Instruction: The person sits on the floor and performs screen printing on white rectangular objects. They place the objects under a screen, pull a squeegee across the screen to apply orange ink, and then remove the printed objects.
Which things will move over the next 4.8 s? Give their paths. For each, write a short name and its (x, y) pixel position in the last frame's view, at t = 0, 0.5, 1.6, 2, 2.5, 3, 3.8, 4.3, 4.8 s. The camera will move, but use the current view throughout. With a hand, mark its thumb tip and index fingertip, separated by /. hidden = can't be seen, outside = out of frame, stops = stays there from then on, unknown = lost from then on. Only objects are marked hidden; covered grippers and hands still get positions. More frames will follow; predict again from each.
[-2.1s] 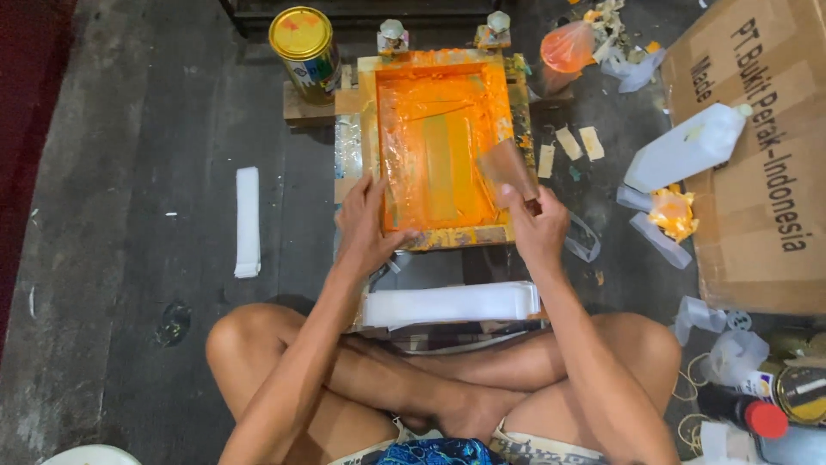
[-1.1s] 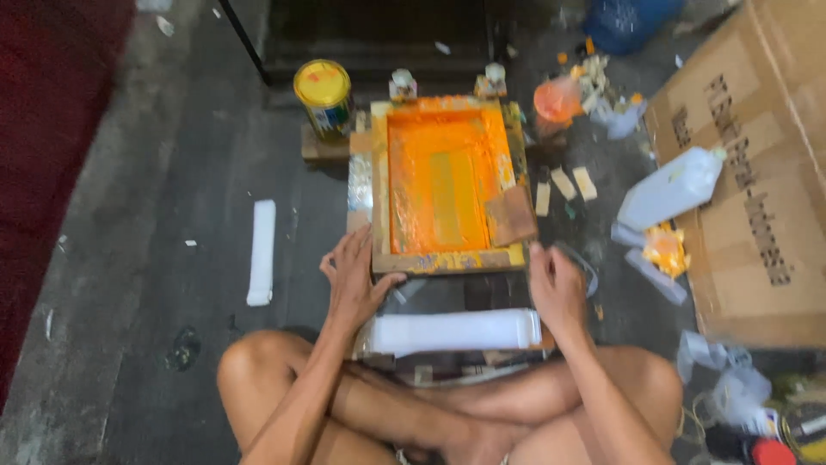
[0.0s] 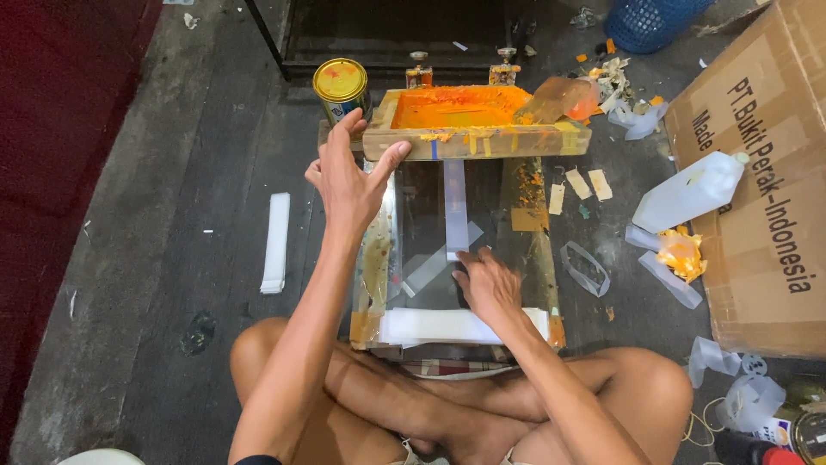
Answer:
wooden screen printing frame with orange ink: (470, 121) (469, 124) (457, 172) (455, 182) stops
translucent white plastic strip: (456, 208) (500, 201) (502, 253) (447, 206) (249, 216) (292, 224) (279, 240) stops
left hand: (407, 145)/(359, 112) (409, 147)/(360, 115) (418, 258)/(383, 224) (412, 277)/(383, 241) (270, 232)/(282, 237) (241, 269)/(251, 267) (264, 262)/(272, 243) (255, 241)/(251, 221) (424, 329)/(424, 306)
right hand: (457, 275)/(460, 258) (464, 268)/(463, 246) (557, 231)/(535, 226) (499, 193)/(479, 182) (276, 267)/(272, 258) (300, 246)/(296, 247) (289, 251)/(296, 243) (310, 230)/(319, 222) (459, 323)/(455, 307)

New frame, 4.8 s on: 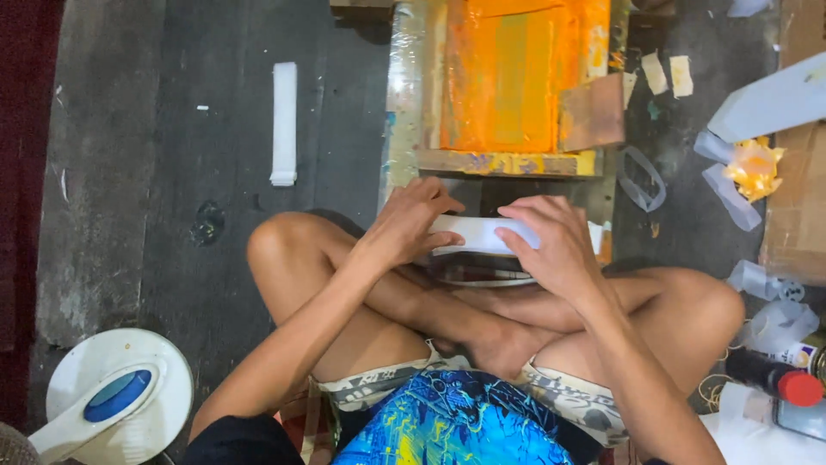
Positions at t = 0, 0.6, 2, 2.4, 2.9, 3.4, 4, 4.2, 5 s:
wooden screen printing frame with orange ink: (514, 71) (514, 71) (517, 61) (530, 42) outside outside outside outside outside
translucent white plastic strip: (488, 232) (492, 235) (551, 208) (548, 186) (519, 122) (502, 109) (520, 97) (516, 100) (517, 93)
left hand: (459, 236)/(460, 211) (463, 228)/(451, 227) (432, 180)/(415, 145) (438, 150)/(419, 107) (448, 5)/outside outside outside stops
right hand: (503, 232)/(499, 214) (504, 237)/(505, 219) (622, 222)/(614, 195) (623, 205)/(599, 187) (514, 194)/(513, 175) (495, 192)/(497, 172) (495, 176)/(498, 160) (504, 178)/(506, 160) (499, 173)/(507, 152)

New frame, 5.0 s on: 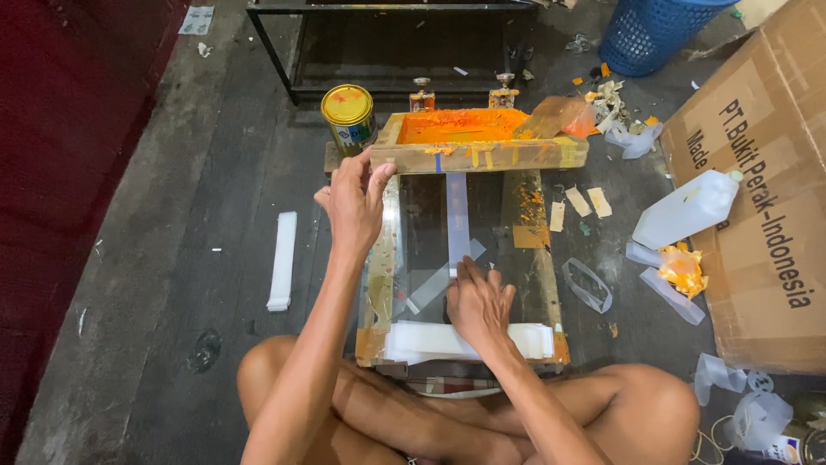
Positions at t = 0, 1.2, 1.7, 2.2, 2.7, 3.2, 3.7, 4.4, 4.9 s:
wooden screen printing frame with orange ink: (470, 138) (471, 140) (470, 140) (469, 165) (465, 198) (467, 189) stops
wooden squeegee: (551, 118) (551, 118) (551, 118) (551, 118) (551, 118) (551, 118) (509, 227) (459, 181) (467, 244)
translucent white plastic strip: (458, 223) (459, 225) (459, 224) (461, 246) hidden hidden hidden hidden hidden
left hand: (393, 166)/(374, 150) (395, 169)/(376, 150) (394, 169)/(376, 151) (395, 219)/(376, 194) (408, 285)/(389, 263) (426, 288)/(396, 249) (420, 192)/(392, 186) (438, 191)/(442, 182) (439, 250)/(444, 249)
right hand: (454, 285)/(460, 267) (456, 292)/(461, 270) (456, 291)/(460, 270) (458, 304)/(459, 317) (467, 297)/(466, 309) (511, 265)/(509, 263) (506, 245)/(515, 242) (467, 196)/(463, 180) (478, 264)/(472, 249)

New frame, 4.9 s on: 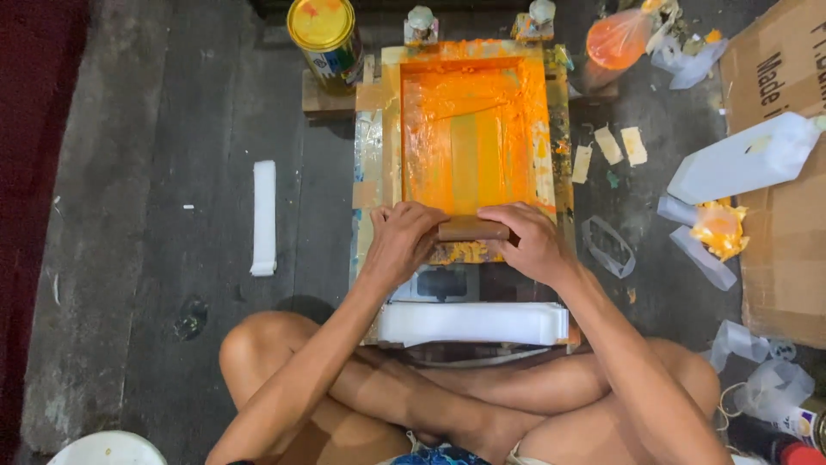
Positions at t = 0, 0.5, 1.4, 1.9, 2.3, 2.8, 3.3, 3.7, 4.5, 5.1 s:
wooden squeegee: (471, 229) (461, 144) (461, 144) (468, 212) (471, 193) (465, 155) (469, 213) (463, 129) (467, 201) (461, 173)
left hand: (436, 224)/(443, 220) (427, 147)/(436, 141) (427, 150)/(438, 143) (432, 219)/(439, 209) (435, 194)/(446, 182) (430, 162)/(440, 151) (428, 210)/(435, 211) (428, 134)/(439, 127) (430, 203)/(441, 194) (430, 178)/(437, 169)
right hand: (483, 234)/(476, 217) (487, 149)/(475, 133) (484, 149)/(472, 139) (486, 211)/(479, 201) (491, 196)/(484, 182) (484, 163)/(479, 148) (489, 223)/(483, 203) (487, 138)/(477, 124) (489, 209)/(484, 191) (486, 178)/(479, 163)

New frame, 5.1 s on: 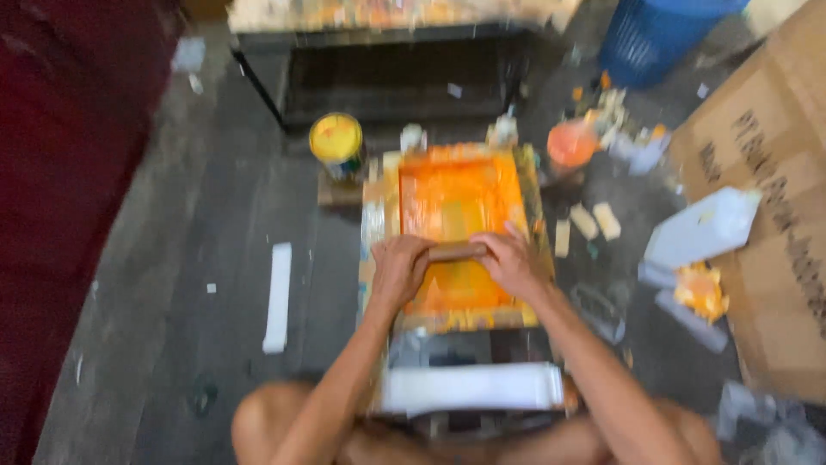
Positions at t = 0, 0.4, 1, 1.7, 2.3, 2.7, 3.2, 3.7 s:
wooden squeegee: (456, 251) (465, 291) (454, 233) (452, 238) (460, 267) (463, 264) (454, 231) (462, 280)
left hand: (431, 256)/(436, 248) (434, 291)/(442, 285) (432, 237)/(434, 231) (426, 240)/(432, 234) (431, 272)/(436, 262) (434, 266)/(439, 258) (427, 237)/(429, 235) (434, 283)/(440, 277)
right hand: (478, 254)/(471, 242) (489, 292)/(481, 282) (480, 241)/(470, 229) (487, 245)/(473, 232) (485, 270)/(476, 259) (489, 270)/(479, 256) (480, 233)/(475, 223) (490, 284)/(478, 272)

